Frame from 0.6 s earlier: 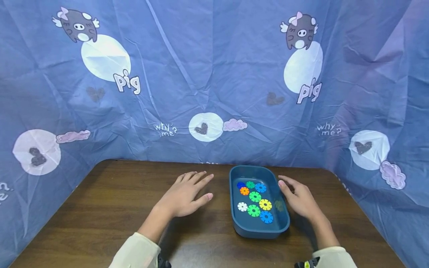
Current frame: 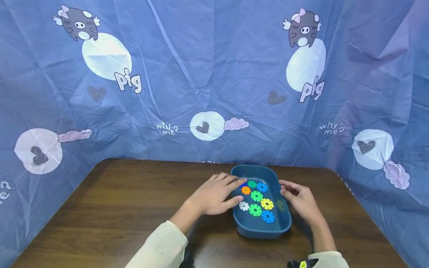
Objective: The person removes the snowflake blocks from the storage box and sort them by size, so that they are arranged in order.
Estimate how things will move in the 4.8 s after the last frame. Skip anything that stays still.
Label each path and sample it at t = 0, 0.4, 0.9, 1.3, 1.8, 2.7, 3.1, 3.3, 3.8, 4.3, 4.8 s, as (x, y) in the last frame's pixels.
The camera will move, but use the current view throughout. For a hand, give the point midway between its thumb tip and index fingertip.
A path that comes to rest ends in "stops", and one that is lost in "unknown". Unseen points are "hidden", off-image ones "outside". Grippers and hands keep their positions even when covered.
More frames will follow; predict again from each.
large green snowflake block: (255, 211) (255, 211) (255, 211) (256, 210) (259, 210) (244, 169) (220, 168) (217, 172) (214, 178) stops
left hand: (241, 187) (251, 200) (253, 205) (254, 207) (254, 206) (237, 165) (216, 164) (212, 169) (209, 174) (209, 169) (240, 167)

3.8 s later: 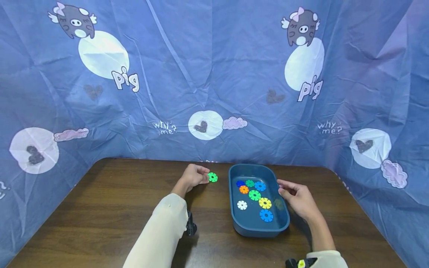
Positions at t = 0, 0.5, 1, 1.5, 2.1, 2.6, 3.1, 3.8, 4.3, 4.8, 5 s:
large yellow snowflake block: (265, 203) (265, 203) (265, 203) (265, 203) (266, 203) (266, 204) (264, 202) (237, 166) (205, 168) (201, 177) (201, 178)
left hand: (208, 174) (207, 168) (239, 166) (257, 185) (263, 198) (263, 201) (261, 196) (233, 161) (202, 164) (197, 173) (197, 172)

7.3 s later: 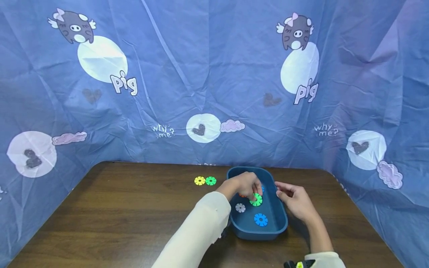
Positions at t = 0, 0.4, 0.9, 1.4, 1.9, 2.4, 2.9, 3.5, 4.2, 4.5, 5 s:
large green snowflake block: (256, 199) (255, 183) (226, 167) (195, 168) (187, 176) (189, 180) stops
left hand: (254, 194) (249, 178) (222, 163) (192, 165) (185, 172) (183, 175) (196, 161) (239, 167) (254, 181) (256, 184) (258, 190)

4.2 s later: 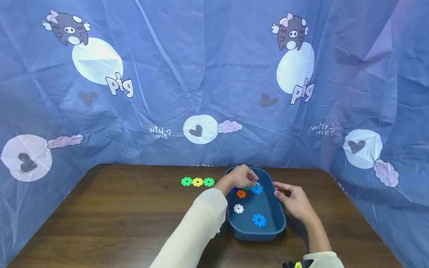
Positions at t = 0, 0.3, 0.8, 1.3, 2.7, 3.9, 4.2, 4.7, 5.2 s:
large blue snowflake block: (256, 189) (257, 190) (258, 195) (258, 197) (197, 165) (176, 181) stops
left hand: (252, 181) (254, 185) (256, 191) (254, 192) (193, 161) (172, 173) (193, 163) (233, 178) (253, 210)

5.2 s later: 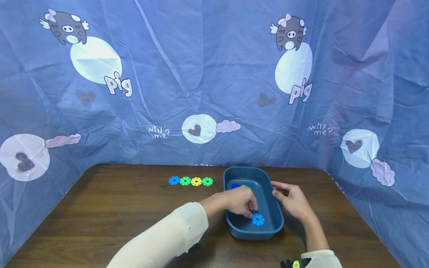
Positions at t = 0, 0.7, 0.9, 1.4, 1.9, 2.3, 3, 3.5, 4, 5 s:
large blue snowflake block: (258, 220) (260, 220) (259, 220) (258, 217) (257, 214) (254, 192) (199, 169) (163, 176) (163, 179) (163, 180)
left hand: (251, 209) (256, 216) (255, 216) (255, 214) (254, 207) (248, 186) (196, 166) (161, 173) (160, 175) (209, 164)

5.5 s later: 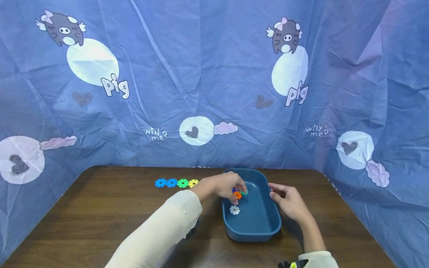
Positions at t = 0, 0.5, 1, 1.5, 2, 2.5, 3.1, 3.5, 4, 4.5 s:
small teal-green snowflake block: (244, 191) (248, 194) (252, 196) (256, 199) (256, 200) (255, 198) (241, 177) (212, 170) (166, 169) (150, 180)
small orange snowflake block: (237, 195) (238, 195) (248, 202) stops
small white snowflake block: (235, 210) (236, 211) (245, 217) stops
left hand: (239, 195) (237, 199) (246, 205) (253, 194) (253, 196) (253, 195) (237, 174) (210, 166) (165, 167) (150, 177)

